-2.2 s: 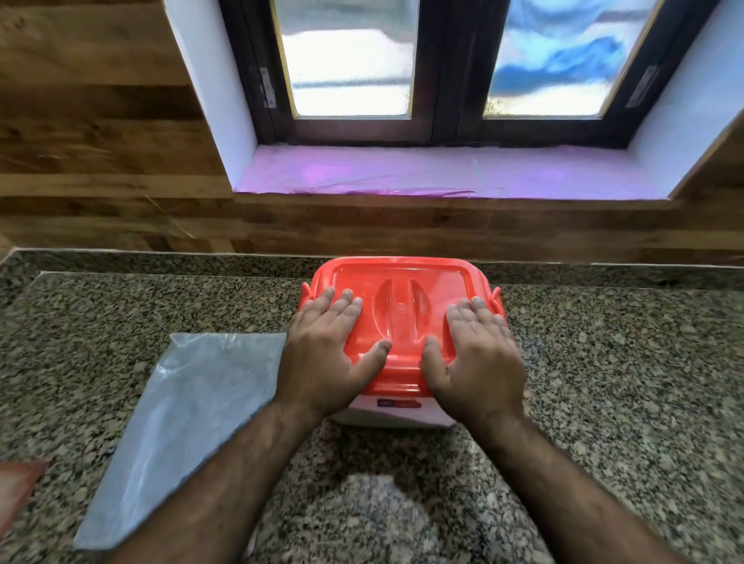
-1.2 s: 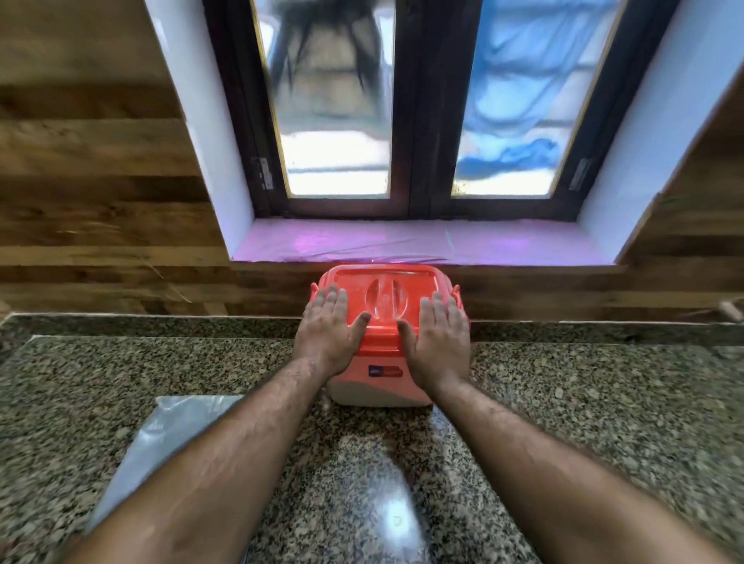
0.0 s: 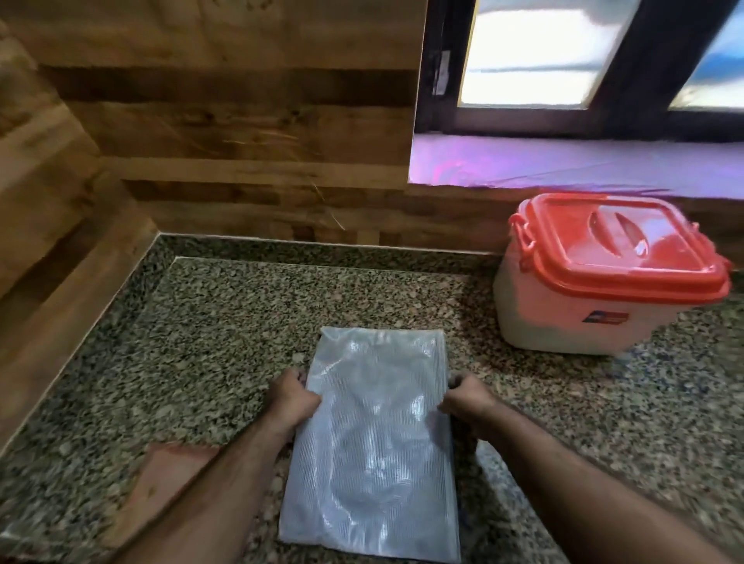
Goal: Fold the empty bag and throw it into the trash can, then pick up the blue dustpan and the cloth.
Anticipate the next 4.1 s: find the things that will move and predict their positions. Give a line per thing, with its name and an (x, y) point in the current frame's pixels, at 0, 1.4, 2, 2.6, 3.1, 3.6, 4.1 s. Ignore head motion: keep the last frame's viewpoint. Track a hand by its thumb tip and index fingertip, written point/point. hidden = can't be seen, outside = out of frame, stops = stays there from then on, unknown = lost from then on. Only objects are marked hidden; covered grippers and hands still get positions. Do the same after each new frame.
translucent plastic bag: (374, 440) (384, 478) (384, 491) (364, 442) (362, 420) (361, 447) outside
left hand: (318, 401)/(314, 394) (377, 443)/(372, 408) (368, 437)/(373, 411) (359, 401)/(353, 393) (330, 410)/(337, 381) (314, 437)/(310, 425) (269, 526)/(265, 489)
right hand: (447, 405)/(445, 396) (437, 427)/(436, 426) (445, 472)/(429, 417) (446, 390)/(486, 369) (419, 421)/(404, 382) (412, 393)/(397, 413) (351, 496)/(318, 459)

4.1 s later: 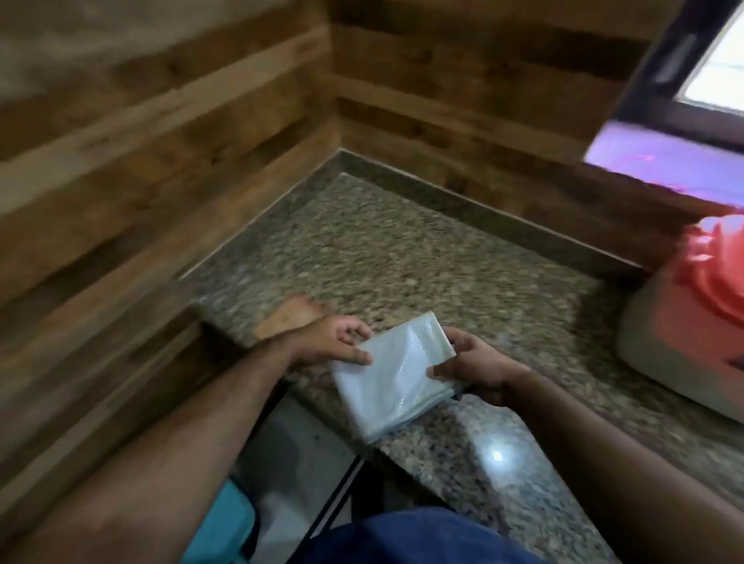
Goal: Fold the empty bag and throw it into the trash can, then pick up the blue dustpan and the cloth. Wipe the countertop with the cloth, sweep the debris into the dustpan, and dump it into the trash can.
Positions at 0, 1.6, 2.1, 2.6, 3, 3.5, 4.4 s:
translucent plastic bag: (395, 374) outside (166, 533) (232, 513) (246, 514) (239, 520) (239, 520)
blue dustpan: (221, 526) (221, 526) (260, 463) (303, 471) (297, 468) (261, 458) (419, 336)
left hand: (369, 362)/(372, 342) outside outside/(161, 552) (225, 527)/(227, 521) outside unknown

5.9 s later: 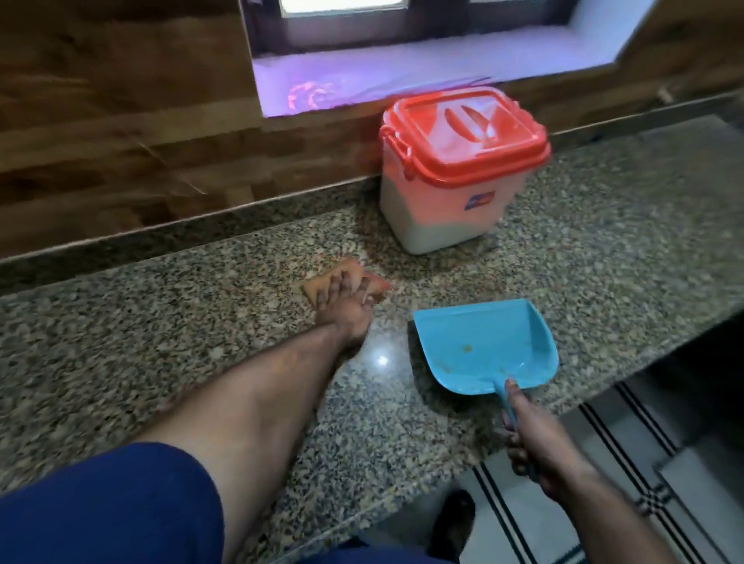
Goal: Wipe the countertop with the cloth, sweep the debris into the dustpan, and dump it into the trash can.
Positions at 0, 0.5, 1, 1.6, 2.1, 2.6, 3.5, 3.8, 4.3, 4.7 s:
blue dustpan: (487, 348) (600, 434) (618, 536) (554, 519) (544, 500) (556, 496) (589, 464) (607, 455) (654, 444) (642, 442)
orange cloth: (344, 285) (455, 391) (446, 443) (442, 394) (555, 446) (511, 445) (586, 395) (594, 416) (697, 352) (653, 394)
left hand: (369, 297)/(364, 276) (466, 389)/(467, 368) (411, 423)/(430, 412) (431, 385)/(422, 380) (518, 412)/(526, 416) (498, 425)/(491, 397) (538, 363)/(538, 339) (566, 401)/(562, 380) (670, 347)/(657, 340) (588, 362)/(611, 347)
right hand: (508, 379)/(513, 421) (621, 474)/(621, 525) outside (581, 551)/outside (571, 521)/outside (584, 510)/(614, 558) (624, 486)/(646, 534) (634, 471)/(659, 516) (677, 453)/(710, 493) (674, 452)/(707, 491)

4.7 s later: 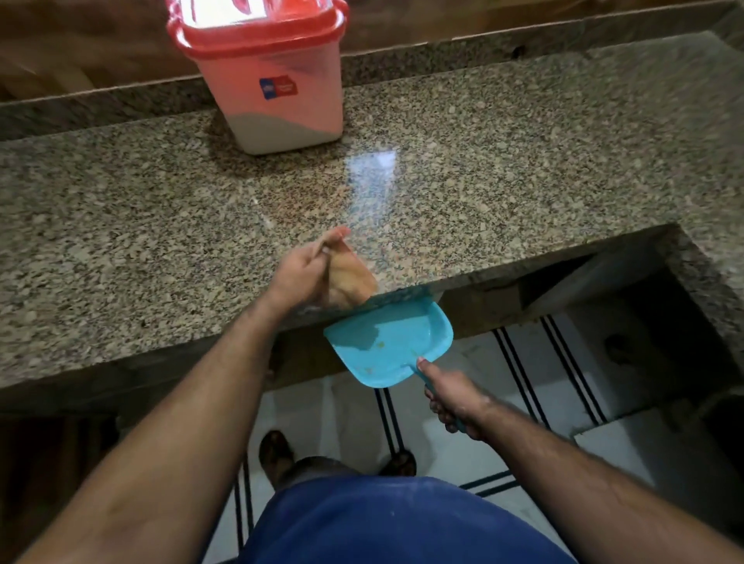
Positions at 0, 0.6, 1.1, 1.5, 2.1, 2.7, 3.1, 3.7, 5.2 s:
blue dustpan: (391, 342) (348, 347) (378, 348) (375, 347) (291, 383) (64, 524) outside outside outside
orange cloth: (346, 273) (335, 272) (386, 275) (340, 288) (222, 357) outside outside outside outside
left hand: (328, 249)/(350, 236) (318, 250)/(331, 258) (372, 251)/(385, 262) (347, 287)/(367, 278) (188, 348)/(209, 335) outside outside outside outside
right hand: (422, 356)/(435, 393) (373, 356)/(381, 392) (397, 356)/(411, 392) (393, 361)/(406, 399) (304, 401)/(317, 440) (41, 563)/outside outside outside outside/(196, 554)

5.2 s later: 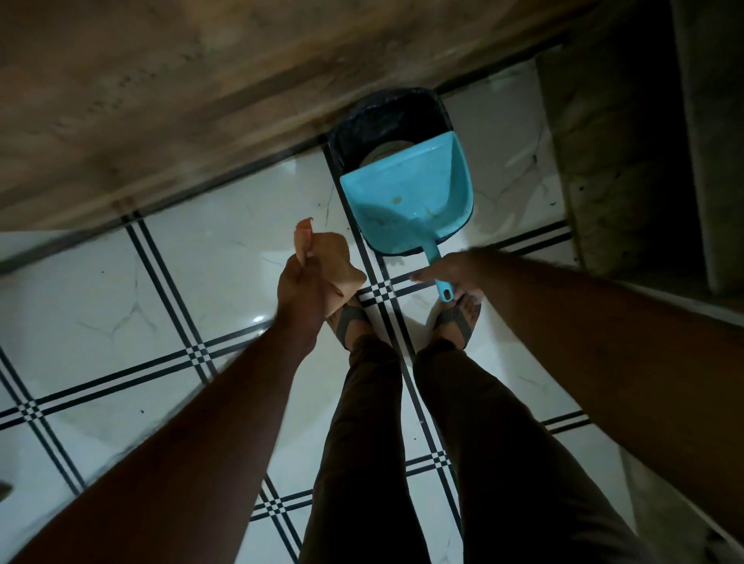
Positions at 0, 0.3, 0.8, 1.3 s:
orange cloth: (330, 265) (354, 254) outside hidden
left hand: (319, 251)/(330, 248) (348, 248)/(364, 252) outside unknown
right hand: (405, 282)/(435, 283) (428, 249)/(447, 263) outside unknown

